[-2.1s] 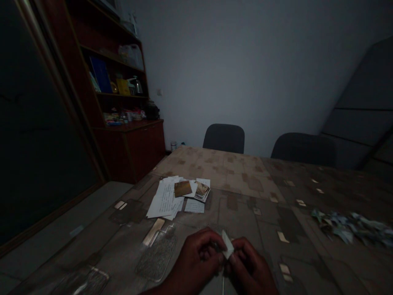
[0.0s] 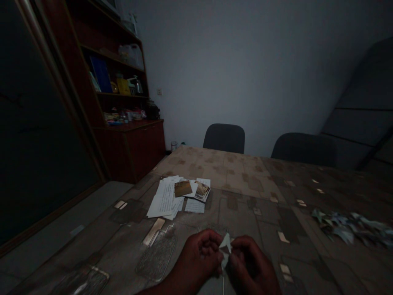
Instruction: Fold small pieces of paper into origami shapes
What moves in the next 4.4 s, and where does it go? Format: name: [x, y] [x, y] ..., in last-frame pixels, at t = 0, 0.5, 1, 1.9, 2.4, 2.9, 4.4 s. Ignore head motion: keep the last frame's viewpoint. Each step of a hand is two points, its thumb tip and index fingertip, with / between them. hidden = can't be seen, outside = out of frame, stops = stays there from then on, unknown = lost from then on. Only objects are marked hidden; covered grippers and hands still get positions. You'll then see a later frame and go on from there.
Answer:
small folded pale paper origami piece: [225, 247] [225, 250] [225, 249] [227, 252] [229, 258] [226, 255] [225, 251]
left hand: [226, 258]/[222, 251] [223, 262]/[222, 239] [223, 259]/[219, 243] [224, 257]/[219, 253] [226, 265]/[220, 253] [223, 247]/[218, 244] [228, 252]/[227, 255]
right hand: [232, 254]/[230, 252] [234, 260]/[229, 263] [232, 260]/[228, 261] [228, 259]/[227, 263] [234, 265]/[234, 263] [229, 265]/[228, 261] [230, 257]/[227, 261]

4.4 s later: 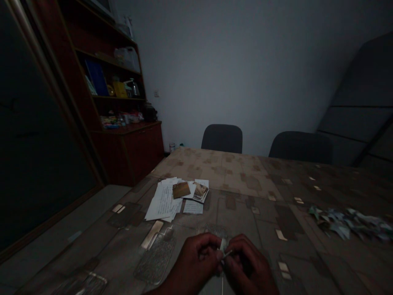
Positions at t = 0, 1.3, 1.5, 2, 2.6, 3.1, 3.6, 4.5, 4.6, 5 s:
small folded pale paper origami piece: [223, 251] [222, 248] [223, 251] [222, 253] [224, 251] [223, 251] [225, 254] [229, 257] [229, 256] [227, 251]
left hand: [227, 252]/[225, 255] [223, 263]/[225, 254] [222, 262]/[224, 251] [222, 260]/[223, 252] [220, 257]/[220, 256] [225, 252]/[218, 255] [229, 253]/[218, 254] [229, 256]/[225, 253] [229, 259]/[224, 254] [223, 262]/[224, 252]
right hand: [229, 256]/[226, 261] [229, 260]/[225, 262] [233, 261]/[227, 266] [234, 251]/[229, 248] [230, 254]/[228, 262] [231, 253]/[228, 257] [231, 252]/[227, 262] [233, 249]/[229, 255] [232, 249]/[230, 252] [228, 257]/[227, 251]

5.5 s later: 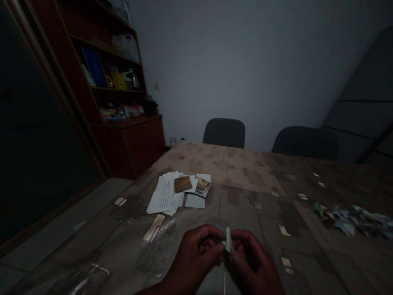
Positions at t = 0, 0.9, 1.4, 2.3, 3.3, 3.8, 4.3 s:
small folded pale paper origami piece: [228, 242] [228, 241] [226, 244] [227, 248] [226, 247] [230, 248] [231, 256]
left hand: [224, 246]/[226, 244] [225, 247]/[226, 246] [225, 248]/[223, 238] [227, 244]/[222, 244] [225, 249]/[225, 253] [227, 260]/[223, 265] [232, 265]/[221, 265]
right hand: [230, 249]/[228, 242] [234, 247]/[227, 238] [229, 249]/[228, 240] [232, 253]/[233, 261] [230, 249]/[229, 252] [231, 248]/[230, 255] [238, 238]/[241, 262]

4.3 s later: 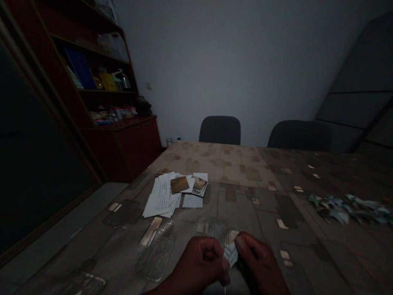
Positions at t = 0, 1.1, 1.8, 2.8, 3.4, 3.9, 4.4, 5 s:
small folded pale paper origami piece: [230, 253] [231, 243] [231, 248] [232, 243] [226, 244] stops
left hand: [232, 263]/[221, 263] [232, 251]/[226, 251] [223, 253]/[225, 257] [231, 257]/[235, 245] [228, 254]/[233, 255] [228, 258]/[230, 258] [232, 259]/[225, 262] [233, 257]/[225, 263]
right hand: [236, 235]/[241, 259] [233, 239]/[229, 244] [235, 248]/[234, 263] [231, 247]/[229, 256] [230, 250]/[229, 256] [230, 251]/[229, 248] [228, 246]/[234, 256] [226, 249]/[232, 258]

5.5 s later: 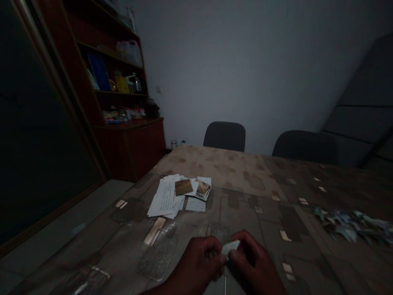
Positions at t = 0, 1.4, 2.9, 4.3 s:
small folded pale paper origami piece: [230, 248] [235, 248] [228, 259] [229, 251]
left hand: [228, 257]/[222, 266] [227, 265]/[224, 265] [221, 259]/[224, 267] [224, 259]/[230, 259]
right hand: [228, 249]/[232, 256] [236, 241]/[240, 256] [236, 253]/[234, 261] [230, 242]/[236, 256]

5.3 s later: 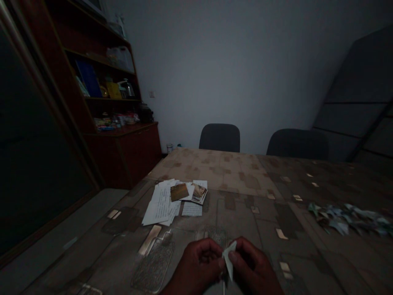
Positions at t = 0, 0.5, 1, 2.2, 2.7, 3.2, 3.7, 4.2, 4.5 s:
small folded pale paper origami piece: [229, 256] [226, 257] [229, 250] [230, 252] [228, 249] [224, 251] [224, 252] [222, 251] [221, 252]
left hand: [232, 259]/[222, 263] [220, 261]/[221, 263] [222, 262]/[224, 260] [223, 262]/[226, 259] [222, 255]/[226, 258] [226, 254]/[223, 251] [225, 255]/[219, 253] [225, 259]/[229, 248] [223, 264]/[228, 248]
right hand: [230, 250]/[229, 259] [226, 260]/[231, 265] [229, 256]/[229, 264] [228, 260]/[231, 269] [230, 255]/[228, 265] [229, 253]/[225, 263] [225, 258]/[224, 266] [232, 259]/[230, 266] [233, 260]/[230, 263]

